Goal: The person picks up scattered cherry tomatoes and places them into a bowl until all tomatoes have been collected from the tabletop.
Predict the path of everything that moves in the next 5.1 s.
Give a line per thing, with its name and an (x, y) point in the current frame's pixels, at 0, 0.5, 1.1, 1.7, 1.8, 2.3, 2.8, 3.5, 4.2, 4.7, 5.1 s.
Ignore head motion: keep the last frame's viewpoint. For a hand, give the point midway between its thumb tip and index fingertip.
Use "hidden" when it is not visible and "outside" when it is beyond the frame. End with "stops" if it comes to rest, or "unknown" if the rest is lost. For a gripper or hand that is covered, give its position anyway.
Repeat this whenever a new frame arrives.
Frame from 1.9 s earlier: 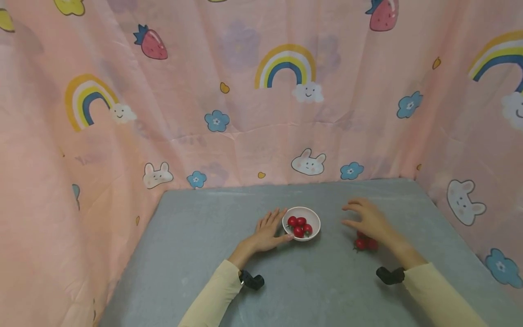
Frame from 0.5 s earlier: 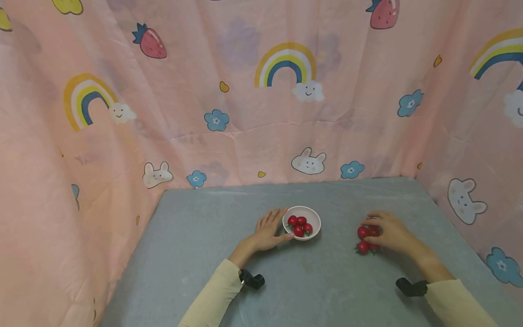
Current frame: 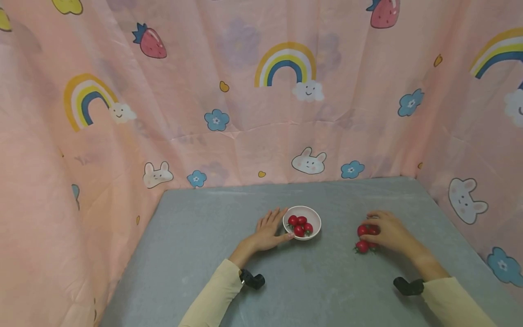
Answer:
red cherry tomato: (363, 231) (362, 228) (356, 223) (341, 216) (339, 215) (325, 212) (317, 212) (313, 215) (311, 219) stops
right hand: (366, 231) (367, 229) (360, 224) (347, 217) (345, 215) (331, 213) (322, 214) (320, 216) (321, 215) (328, 213) (343, 211)

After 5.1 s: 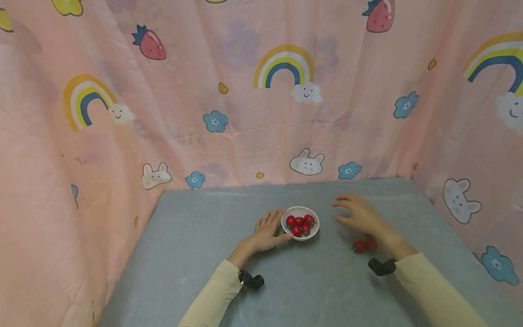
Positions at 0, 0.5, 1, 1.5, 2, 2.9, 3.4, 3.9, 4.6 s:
red cherry tomato: (371, 222) (371, 222) (371, 222) (371, 222) (370, 221) (370, 220) (368, 220) (365, 218) (348, 211)
right hand: (341, 211) (360, 214) (369, 218) (374, 218) (375, 220) (375, 222) (374, 223) (370, 220) (354, 211)

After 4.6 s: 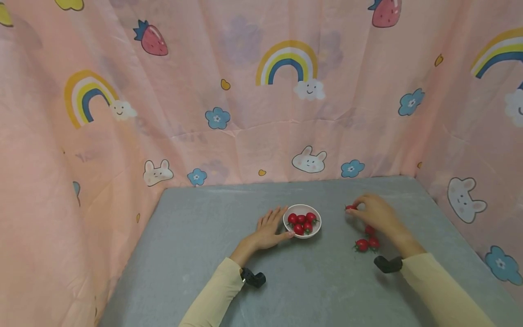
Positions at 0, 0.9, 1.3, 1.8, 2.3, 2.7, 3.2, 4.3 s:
red cherry tomato: (351, 210) (324, 204) (312, 207) (305, 207) (302, 210) stops
right hand: (357, 210) (330, 206) (319, 208) (311, 208) (310, 207) (312, 206) (320, 205) (355, 211)

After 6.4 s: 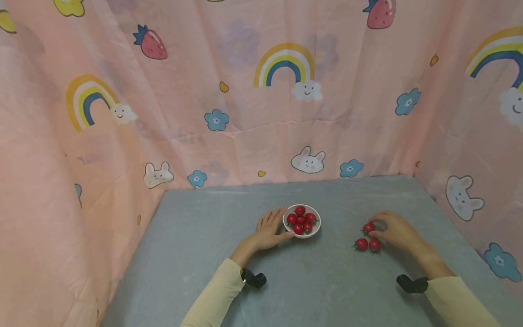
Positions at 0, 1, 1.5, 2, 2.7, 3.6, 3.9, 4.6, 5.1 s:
red cherry tomato: (369, 228) (365, 225) (354, 220) (340, 212) (317, 209) (303, 215) (302, 219) stops
right hand: (374, 229) (371, 227) (360, 220) (346, 213) (323, 211) (309, 215) (310, 214) (320, 211) (343, 217)

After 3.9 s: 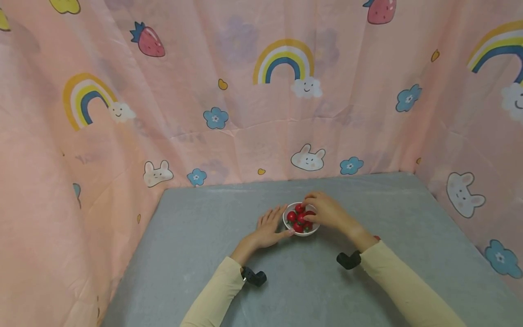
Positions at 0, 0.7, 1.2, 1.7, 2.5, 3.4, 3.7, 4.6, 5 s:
red cherry tomato: (361, 242) (361, 242) (361, 242) (361, 242) (361, 241) (359, 239) (356, 238) (327, 222) (320, 218)
right hand: (310, 212) (321, 209) (343, 215) (358, 227) (365, 241) (367, 240) (364, 239) (334, 224) (325, 219)

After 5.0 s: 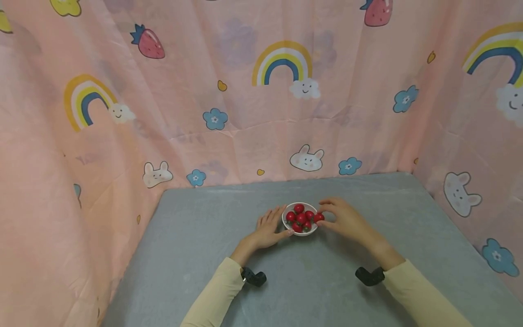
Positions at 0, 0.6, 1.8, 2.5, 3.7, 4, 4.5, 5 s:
red cherry tomato: (319, 218) (315, 216) (303, 229) stops
right hand: (324, 219) (321, 217) (309, 218) (327, 218) (370, 233) (376, 239) stops

